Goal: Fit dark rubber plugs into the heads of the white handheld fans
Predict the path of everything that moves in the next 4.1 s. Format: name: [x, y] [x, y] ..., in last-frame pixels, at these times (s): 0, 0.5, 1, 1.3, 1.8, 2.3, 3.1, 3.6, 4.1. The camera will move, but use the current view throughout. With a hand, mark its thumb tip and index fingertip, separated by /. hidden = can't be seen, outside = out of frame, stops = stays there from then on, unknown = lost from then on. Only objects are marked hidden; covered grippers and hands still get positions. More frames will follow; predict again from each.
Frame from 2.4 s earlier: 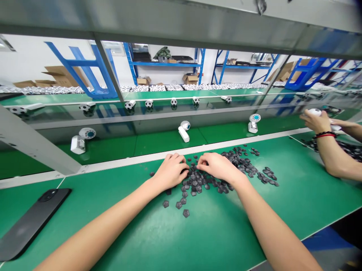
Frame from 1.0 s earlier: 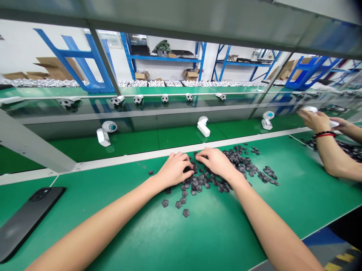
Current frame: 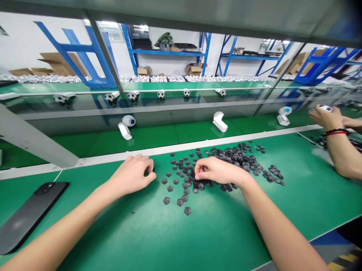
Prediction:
white handheld fan: hidden hidden [21, 155] [21, 155] [21, 155] [21, 155] [21, 155] [82, 148] hidden
left hand: [151, 172]/[148, 175] [192, 186]/[189, 183] [190, 179]/[189, 181] [161, 177]/[160, 181] [189, 196]/[192, 196] [194, 187]/[192, 189] [166, 173]/[168, 176] [116, 127]/[111, 126] unknown
right hand: [196, 176]/[198, 178] [200, 171]/[201, 175] [210, 188]/[214, 184] [209, 196]/[212, 193] [202, 187]/[203, 183] [204, 193]/[202, 186] [206, 184]/[202, 184] [201, 176]/[202, 179] [204, 153]/[203, 156]

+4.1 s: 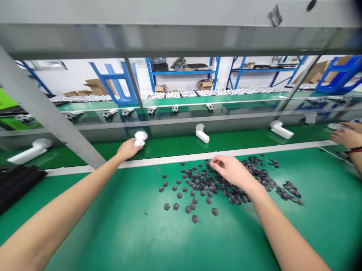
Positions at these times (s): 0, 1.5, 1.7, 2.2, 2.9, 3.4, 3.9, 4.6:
white handheld fan: hidden hidden outside [66, 258] [121, 191] [129, 179] [118, 185] [96, 207]
right hand: [212, 163]/[211, 166] outside [227, 198]/[216, 192] [219, 190]/[217, 189] [217, 188]/[215, 187] [217, 189]/[216, 190] [185, 189]/[185, 193] [168, 195]/[167, 195]

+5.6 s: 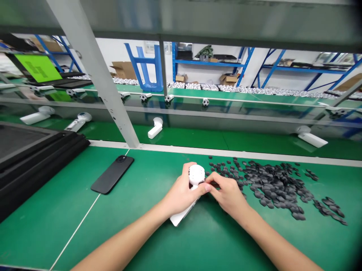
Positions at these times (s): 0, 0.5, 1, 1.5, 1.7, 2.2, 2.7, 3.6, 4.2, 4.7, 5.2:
white handheld fan: [193, 184] [174, 172] [191, 175] [193, 178] [194, 179] [181, 166] [185, 170] [189, 173] [176, 163] [175, 158] [171, 152]
dark rubber plug: hidden [197, 194] [200, 181] [201, 183] [201, 183] hidden hidden hidden hidden hidden hidden
dark rubber plug: hidden hidden hidden hidden hidden hidden [196, 177] [198, 184] hidden hidden hidden
dark rubber plug: hidden hidden hidden hidden hidden hidden hidden hidden hidden [194, 164] [182, 167]
left hand: [209, 184]/[199, 168] [189, 164]/[183, 156] [195, 183]/[193, 161] [207, 195]/[197, 164] [210, 193]/[198, 167] [192, 164]/[187, 157] [193, 182]/[192, 159] [204, 194]/[195, 168] [184, 162]/[183, 159] [186, 170]/[182, 157] [183, 171]/[183, 157]
right hand: [204, 183]/[205, 187] [199, 195]/[195, 193] [202, 183]/[203, 186] [201, 184]/[204, 189] [198, 186]/[205, 191] [205, 177]/[197, 173] [197, 177]/[195, 180] [198, 187]/[203, 190] [200, 169]/[195, 169] [193, 163]/[195, 168] [181, 166]/[186, 166]

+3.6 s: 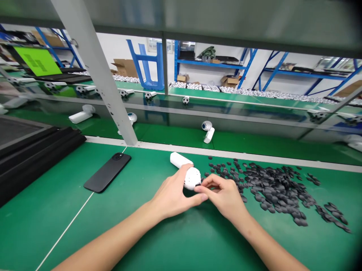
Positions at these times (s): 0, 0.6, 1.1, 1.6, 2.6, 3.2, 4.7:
white handheld fan: [188, 173] [168, 167] [163, 162] [158, 154] [154, 153] [178, 165] hidden
dark rubber plug: hidden hidden [194, 165] [181, 167] hidden hidden hidden
left hand: [203, 196]/[195, 168] [184, 161]/[183, 158] [185, 170]/[181, 157] [182, 171]/[183, 156] [178, 161]/[180, 158] [192, 181]/[190, 167] unknown
right hand: [197, 188]/[202, 191] [200, 169]/[195, 169] [193, 164]/[195, 168] [180, 166]/[186, 166] [191, 166]/[187, 171] [203, 176]/[199, 179] [208, 196]/[208, 200]

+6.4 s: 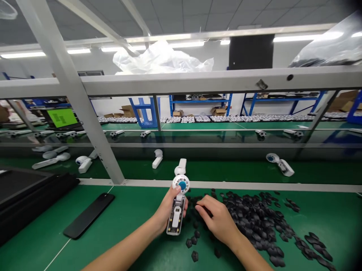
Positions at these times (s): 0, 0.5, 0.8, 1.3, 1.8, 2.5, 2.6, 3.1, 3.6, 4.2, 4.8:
white handheld fan: [178, 202] [138, 220] [126, 223] [132, 222] [133, 218] [141, 204] [142, 206] [141, 210] [144, 214] [136, 208] [140, 213]
dark rubber plug: hidden hidden hidden hidden [190, 237] [171, 227] [172, 223] [172, 224] [173, 229] hidden hidden
dark rubber plug: hidden hidden hidden hidden hidden hidden hidden hidden hidden [193, 235] [178, 225]
left hand: [181, 185]/[185, 191] [165, 203]/[168, 195] [163, 209]/[165, 199] [172, 218]/[167, 201] [165, 209]/[165, 201] [166, 216]/[163, 195] [166, 220]/[164, 197] [176, 240]/[170, 203] [177, 239]/[174, 211] [153, 206]/[156, 196] [168, 233]/[169, 207]
right hand: [198, 205]/[194, 208] [172, 220]/[172, 225] [168, 220]/[168, 224] [173, 220]/[174, 226] [190, 230]/[188, 231] [171, 229]/[171, 226] [170, 225]/[171, 228] [167, 228]/[174, 234] [170, 230]/[172, 205] [194, 238]/[194, 236] [178, 227]/[179, 227]

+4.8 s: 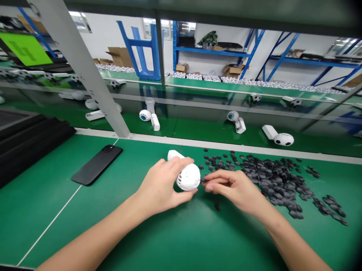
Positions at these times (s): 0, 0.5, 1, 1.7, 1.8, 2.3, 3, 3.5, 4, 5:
white handheld fan: [186, 173] [188, 173] [188, 176] [173, 162] [173, 160] [175, 160] [180, 162] [187, 164] [191, 167] [188, 167]
dark rubber plug: [204, 183] [198, 186] [197, 189] hidden hidden hidden hidden hidden hidden hidden
dark rubber plug: hidden hidden hidden hidden hidden [222, 191] [209, 190] [199, 188] [197, 193] hidden
left hand: [194, 189]/[194, 165] [193, 193]/[193, 165] [208, 201]/[194, 169] [179, 162]/[179, 154] [178, 160]/[178, 153] [181, 160]/[181, 153] [193, 181]/[187, 163] [201, 202]/[202, 176] [206, 201]/[203, 183] [194, 180]/[195, 179]
right hand: [207, 186]/[205, 185] [199, 188]/[203, 193] [196, 191]/[205, 199] [221, 189]/[220, 189] [221, 190]/[220, 190] [225, 193]/[223, 191] [211, 188]/[214, 193] [199, 189]/[204, 196] [196, 192]/[204, 199] [218, 179]/[217, 183]

